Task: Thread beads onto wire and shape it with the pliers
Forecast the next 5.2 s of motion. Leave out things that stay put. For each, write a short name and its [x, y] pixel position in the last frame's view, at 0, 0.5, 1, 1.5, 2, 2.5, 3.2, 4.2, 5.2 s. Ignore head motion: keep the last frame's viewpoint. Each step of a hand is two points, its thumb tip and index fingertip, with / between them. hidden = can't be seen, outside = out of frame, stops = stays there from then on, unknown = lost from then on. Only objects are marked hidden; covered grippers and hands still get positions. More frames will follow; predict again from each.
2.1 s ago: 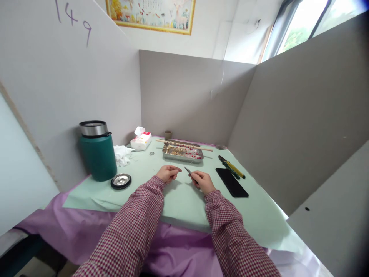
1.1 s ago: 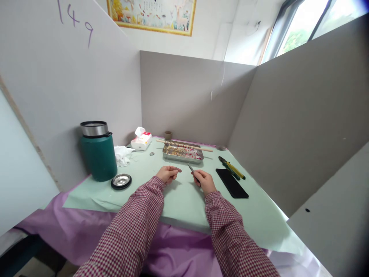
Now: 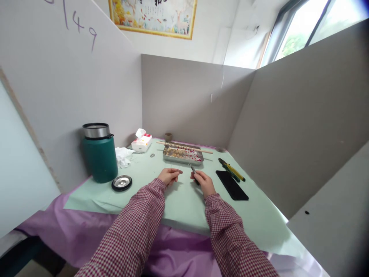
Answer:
small dark-handled pliers: [194, 173] [190, 174] [191, 174] [190, 174] [189, 176] [201, 171] [187, 173] stops
right hand: [195, 174]/[192, 173] [192, 177]/[190, 176] [192, 176]/[190, 178] [192, 177]/[189, 178] [190, 178]/[188, 179] [203, 171]/[199, 170] [189, 177]/[186, 177] stops

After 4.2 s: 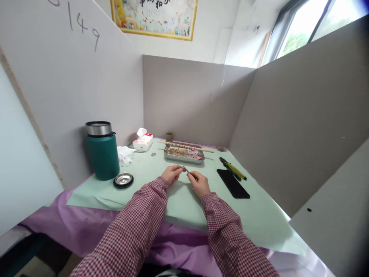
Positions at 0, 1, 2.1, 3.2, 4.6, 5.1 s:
small dark-handled pliers: [189, 172] [188, 173] [188, 172] [195, 169] [196, 168] [191, 169]
left hand: [184, 168]/[185, 171] [183, 168]/[184, 172] [183, 168]/[183, 170] [183, 168]/[183, 171] [179, 170]/[180, 164] [181, 165]/[183, 164]
right hand: [190, 175]/[188, 177] [189, 175]/[187, 177] [189, 174]/[186, 177] [194, 170]/[192, 172] [195, 169]/[194, 171] [191, 171]/[189, 171]

